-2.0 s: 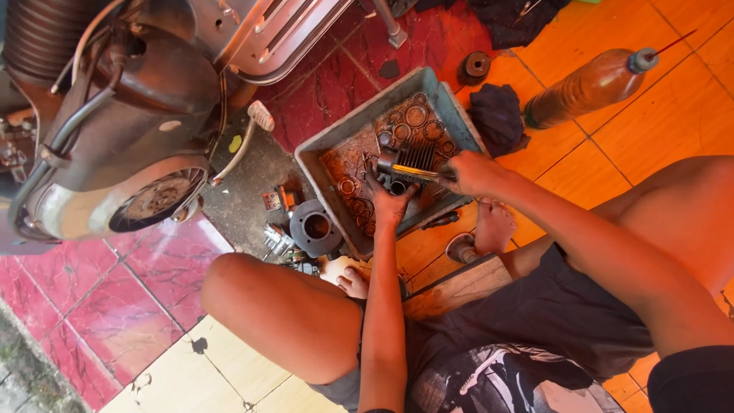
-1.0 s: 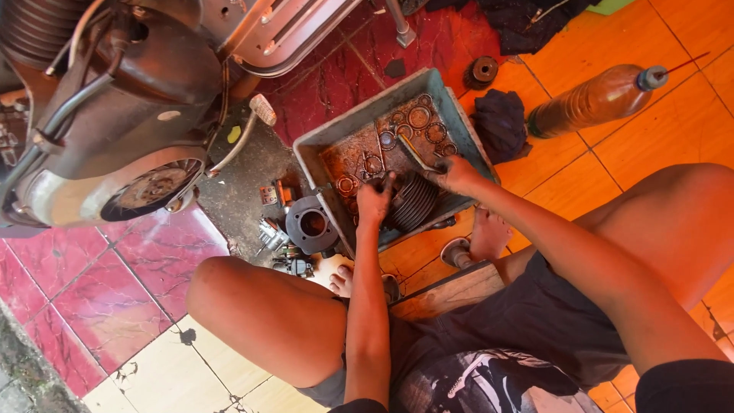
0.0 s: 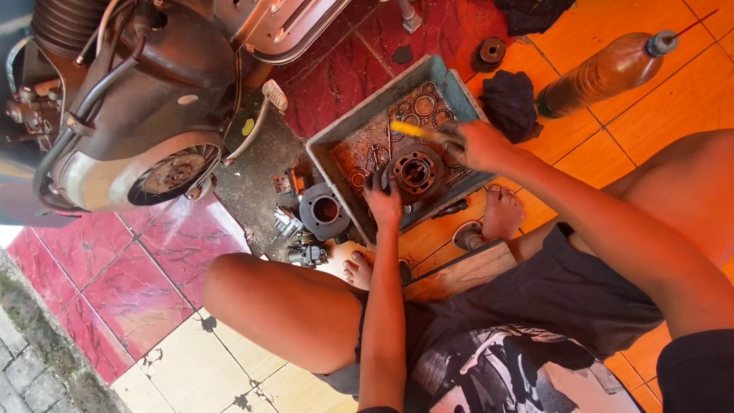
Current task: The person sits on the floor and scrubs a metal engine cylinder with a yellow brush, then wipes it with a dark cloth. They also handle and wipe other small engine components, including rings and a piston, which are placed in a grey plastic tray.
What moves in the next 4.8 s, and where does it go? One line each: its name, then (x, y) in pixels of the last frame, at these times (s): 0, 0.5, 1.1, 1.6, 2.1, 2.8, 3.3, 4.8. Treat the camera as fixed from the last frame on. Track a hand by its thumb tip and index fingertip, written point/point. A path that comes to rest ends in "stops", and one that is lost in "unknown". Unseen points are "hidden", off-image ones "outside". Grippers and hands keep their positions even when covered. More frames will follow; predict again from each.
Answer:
yellow brush: (422, 133) (435, 160) (430, 169) (440, 171) (434, 165) (431, 164) (429, 159) (444, 169)
left hand: (392, 179)/(381, 169) (428, 193)/(397, 176) (427, 195)/(392, 184) (428, 193)/(390, 179) (429, 192)/(389, 185) (430, 194)/(393, 191) (432, 192)/(405, 199) (427, 193)/(388, 187)
right hand: (442, 156)/(443, 135) (462, 189)/(463, 187) (452, 194)/(457, 190) (464, 193)/(465, 189) (455, 195)/(455, 191) (448, 202)/(455, 199) (436, 195)/(438, 194) (438, 162)/(438, 166)

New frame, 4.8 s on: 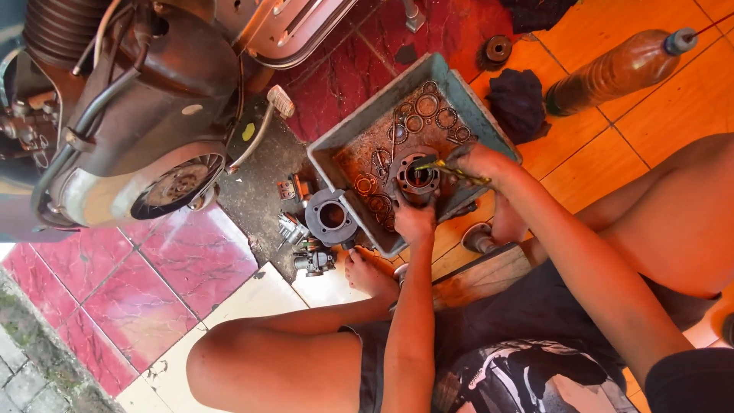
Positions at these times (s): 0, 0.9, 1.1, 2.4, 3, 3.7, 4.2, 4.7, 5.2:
yellow brush: (454, 172) (433, 157) (440, 170) (425, 167) (422, 168) (428, 171) (430, 147) (443, 154) (442, 150)
right hand: (448, 166)/(447, 169) (470, 151)/(475, 163) (465, 162)/(477, 171) (433, 183)/(445, 174) (427, 187)/(435, 178) (428, 181)/(436, 170) (449, 144)/(453, 135) (480, 178)/(486, 182) (473, 171)/(471, 159)

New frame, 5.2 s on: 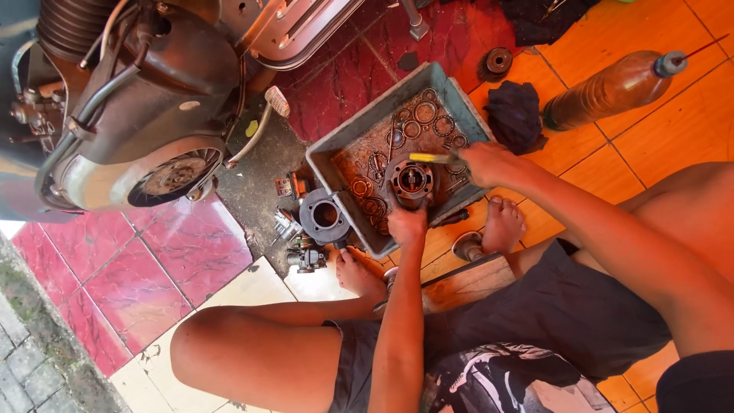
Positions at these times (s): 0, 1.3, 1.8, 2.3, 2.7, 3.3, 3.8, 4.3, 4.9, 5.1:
yellow brush: (437, 158) (429, 170) (420, 171) (410, 156) (410, 154) (428, 172) (424, 169) (446, 109) (423, 111) (423, 111)
left hand: (432, 199)/(392, 193) (422, 191)/(403, 160) (422, 186)/(391, 169) stops
right hand: (466, 181)/(465, 169) (448, 215)/(449, 217) (457, 216)/(459, 219) (433, 192)/(441, 191) (434, 192)/(442, 198) (461, 217)/(462, 226) (456, 201)/(465, 214) (462, 157)/(469, 149) (499, 129)/(508, 99) (520, 96)/(533, 86)

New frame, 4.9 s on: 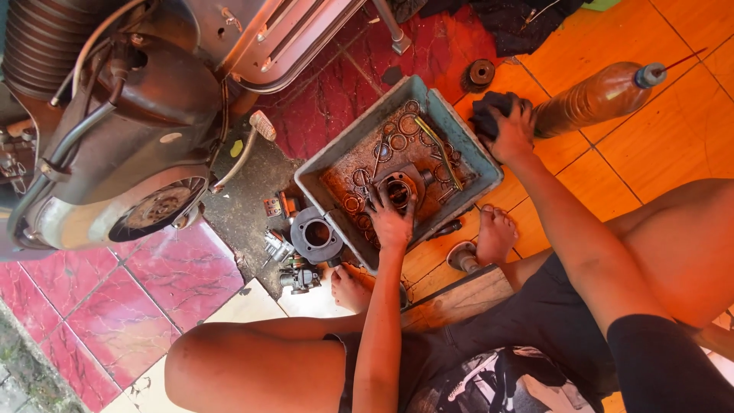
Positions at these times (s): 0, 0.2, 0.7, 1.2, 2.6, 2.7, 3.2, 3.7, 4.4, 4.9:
dark cloth: (494, 118) (497, 122) (458, 145) (459, 149) (460, 151) (460, 152) (459, 147) (458, 155) stops
left hand: (416, 198)/(382, 185) (414, 200)/(381, 185) (410, 209)/(386, 183) (412, 205)/(381, 177) (416, 212)/(383, 181) (413, 211)/(382, 182) (425, 213)/(380, 190) (423, 212)/(375, 194) (399, 205)/(400, 183) (408, 213)/(408, 188)
right hand: (485, 137)/(492, 107) (504, 105)/(515, 94) (406, 154)/(410, 143) (421, 195)/(419, 186) (416, 198)/(412, 186) (417, 203)/(415, 198) (417, 191)/(418, 187) (426, 208)/(420, 201) (418, 195)/(418, 193) (427, 191)/(429, 183)

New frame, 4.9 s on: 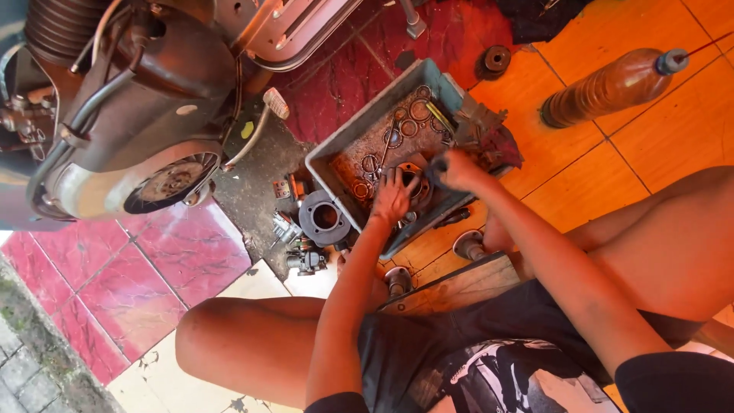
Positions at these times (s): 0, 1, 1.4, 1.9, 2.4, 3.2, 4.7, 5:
dark cloth: (475, 140) (479, 137) (478, 136) (480, 136) (479, 144) (479, 141) (476, 146) (472, 156)
left hand: (418, 200)/(419, 175) (407, 203)/(394, 170) (411, 199)/(393, 174) (424, 207)/(416, 164) (418, 202)/(415, 176) (417, 204)/(391, 169) (407, 201)/(380, 167) (403, 203)/(379, 164)
right hand: (439, 178)/(441, 170) (433, 205)/(429, 194) (429, 184)/(428, 171) (424, 182)/(426, 173) (434, 218)/(439, 211) (423, 182)/(420, 167) (422, 184)/(423, 181) (412, 215)/(417, 212)

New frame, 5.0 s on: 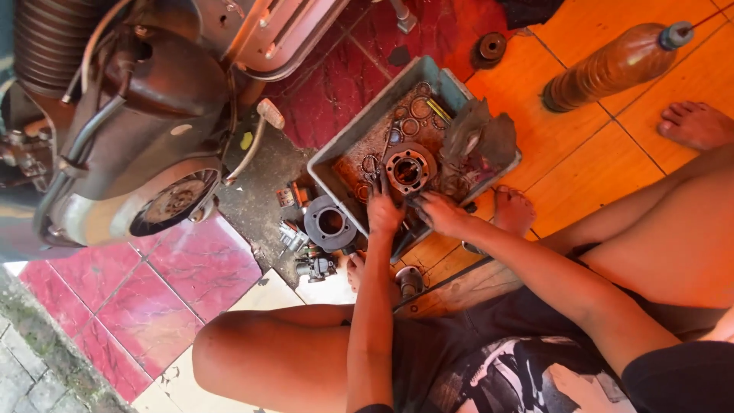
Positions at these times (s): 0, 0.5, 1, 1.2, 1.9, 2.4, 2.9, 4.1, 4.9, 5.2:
dark cloth: (474, 149) (460, 164) (461, 152) (457, 141) (452, 142) (456, 150) (453, 145) (451, 145) (456, 153) (447, 152)
left hand: (407, 202)/(379, 165) (389, 198)/(378, 183) (403, 201)/(379, 184) (401, 199)/(378, 184) (398, 201)/(376, 183) (398, 201)/(378, 183) (387, 196)/(379, 174) (414, 191)/(378, 151) (424, 196)/(382, 161) (424, 195)/(381, 160)
right hand: (417, 213)/(422, 210) (406, 208)/(399, 197) (467, 151)/(454, 152) (434, 151)/(435, 139) (441, 147)/(444, 143) (431, 167)/(428, 170) (419, 147)/(419, 144) (411, 144)/(406, 127) (421, 162)/(422, 144) (395, 140)/(391, 124)

